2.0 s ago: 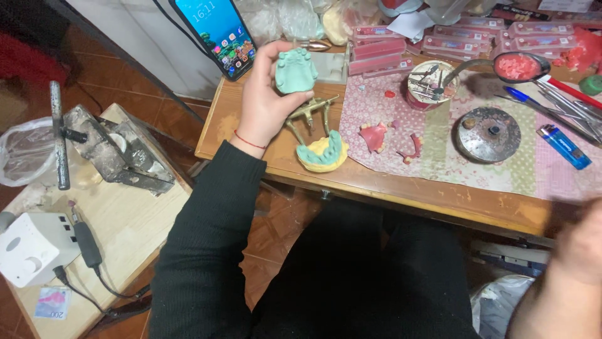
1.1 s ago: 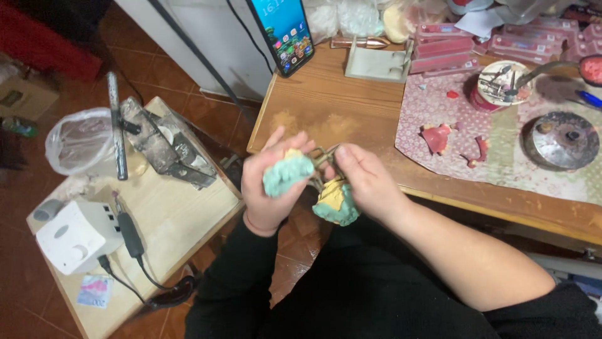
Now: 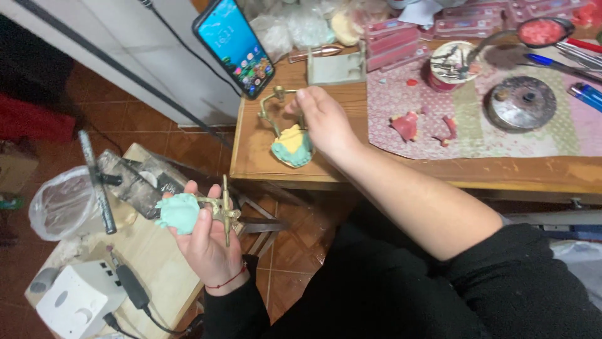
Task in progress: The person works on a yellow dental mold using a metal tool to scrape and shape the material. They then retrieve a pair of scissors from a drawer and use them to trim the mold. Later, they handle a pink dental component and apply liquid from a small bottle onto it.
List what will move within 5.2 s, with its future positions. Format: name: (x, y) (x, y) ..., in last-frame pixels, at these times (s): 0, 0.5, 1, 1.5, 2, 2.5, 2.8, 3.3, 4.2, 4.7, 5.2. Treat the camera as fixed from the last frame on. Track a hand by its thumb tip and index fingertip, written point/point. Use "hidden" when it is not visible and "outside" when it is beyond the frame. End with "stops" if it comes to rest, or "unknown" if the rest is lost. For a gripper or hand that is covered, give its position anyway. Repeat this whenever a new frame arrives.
green upper dental cast on brass hinge arm: (179, 213) (199, 207) (273, 196) (300, 198) (305, 194) (293, 194) (289, 201) (286, 204) (415, 132) (436, 140) (434, 140)
large pink wax denture plate: (405, 126) (405, 126) (405, 126) (405, 126) (405, 126) (390, 129) (343, 110) (346, 104) stops
small curved pink partial denture: (450, 130) (450, 130) (450, 130) (450, 130) (450, 130) (450, 130) (450, 130) (443, 124) (393, 104) stops
left hand: (205, 211)/(167, 193) (231, 207)/(195, 183) (295, 205)/(266, 173) (320, 207)/(291, 180) (324, 203)/(297, 175) (317, 201)/(294, 171) (318, 210)/(291, 176) (319, 216)/(284, 179) (434, 154)/(410, 106) (446, 167)/(426, 122) (382, 131)/(371, 104)
right hand: (301, 92)/(294, 105) (316, 126)/(332, 89) (365, 191)/(349, 180) (298, 116)/(283, 101) (303, 121)/(282, 87) (396, 140)/(400, 120) (354, 129)/(348, 110) (438, 145)/(442, 132) (459, 181)/(470, 137) (475, 161)/(486, 154) (483, 161)/(503, 141)

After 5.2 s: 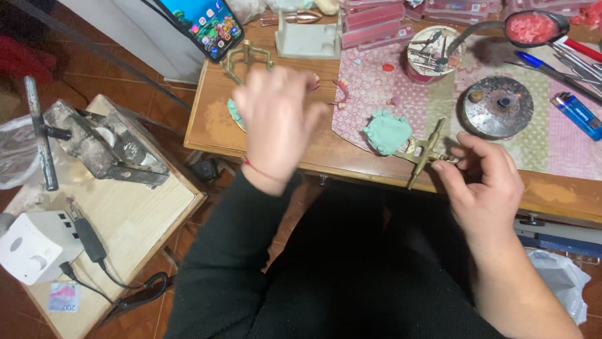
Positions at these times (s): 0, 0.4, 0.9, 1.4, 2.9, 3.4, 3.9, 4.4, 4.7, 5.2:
large pink wax denture plate: (311, 85) (311, 85) (315, 91) (385, 99) (376, 92) (396, 88) (414, 84) (414, 82) (419, 79) (410, 76)
small translucent plastic bottle with nozzle: hidden hidden hidden hidden outside outside (533, 149) (529, 150) (534, 152) (515, 150)
left hand: (330, 117)/(319, 86) (311, 76)/(307, 60) (314, 84)/(304, 82) (386, 110)/(384, 102) (352, 104)/(358, 93) (371, 100)/(376, 86) (390, 98)/(391, 86) (390, 95)/(396, 87) (393, 93)/(399, 84) (384, 95)/(389, 83)
right hand: (434, 162)/(458, 144) (446, 158)/(466, 136) (447, 157)/(463, 139) (458, 153)/(473, 140) outside outside (533, 154)/(538, 138) (542, 159)/(542, 148) (544, 157)/(546, 144) (508, 171)/(529, 124)

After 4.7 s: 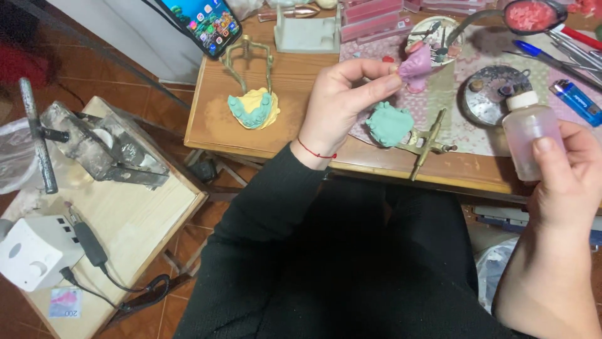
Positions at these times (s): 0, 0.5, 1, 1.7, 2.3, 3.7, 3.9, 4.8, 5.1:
large pink wax denture plate: (416, 67) (406, 63) (409, 75) (404, 71) (399, 72) (391, 71) (393, 72) (398, 72) (403, 74)
small translucent plastic bottle with nozzle: (532, 137) (514, 134) (431, 119) (428, 133) (431, 129) (515, 133) (514, 134) (465, 137) (432, 131)
left hand: (390, 82)/(396, 73) (381, 84)/(386, 71) (385, 98)/(385, 89) (379, 96)/(382, 84) (368, 90)/(372, 77) (363, 86)/(365, 75) (364, 86)/(366, 74) (369, 84)/(374, 72) (373, 87)/(378, 76)
right hand: (543, 141)/(544, 129) (507, 155)/(526, 108) (406, 149)/(433, 105) (409, 151)/(431, 117) (414, 145)/(436, 112) (543, 128)/(532, 123) (546, 128)/(534, 124) (450, 168)/(481, 114) (416, 161)/(443, 117)

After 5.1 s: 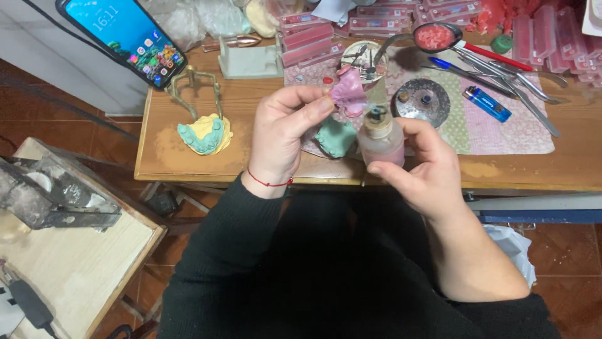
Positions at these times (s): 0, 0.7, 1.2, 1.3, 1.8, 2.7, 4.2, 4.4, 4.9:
small translucent plastic bottle with nozzle: (381, 140) (383, 140) (374, 136) (375, 136) (385, 131) (389, 136) (454, 136) stops
left hand: (324, 105)/(328, 95) (328, 107)/(331, 96) (333, 111)/(336, 100) (333, 111)/(336, 101) (334, 114)/(337, 103) (323, 106)/(327, 94) stops
right hand: (371, 169)/(388, 128) (372, 163)/(391, 125) (363, 157)/(382, 123) (365, 155)/(384, 121) (373, 147)/(392, 117) (380, 150)/(396, 126) (475, 129)/(464, 124) stops

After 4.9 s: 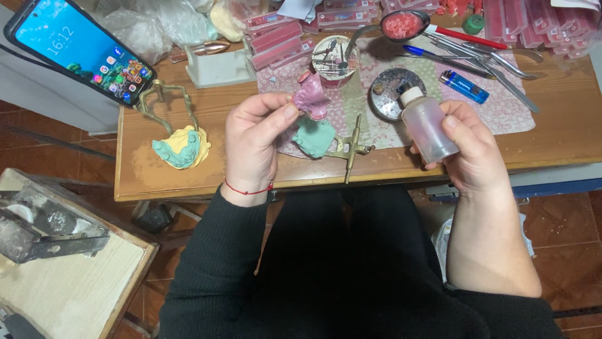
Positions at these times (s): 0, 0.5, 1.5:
small translucent plastic bottle with nozzle: (428, 127) (409, 135) (353, 136)
right hand: (450, 118)/(438, 112) (401, 164)/(410, 111) (347, 163)/(351, 121)

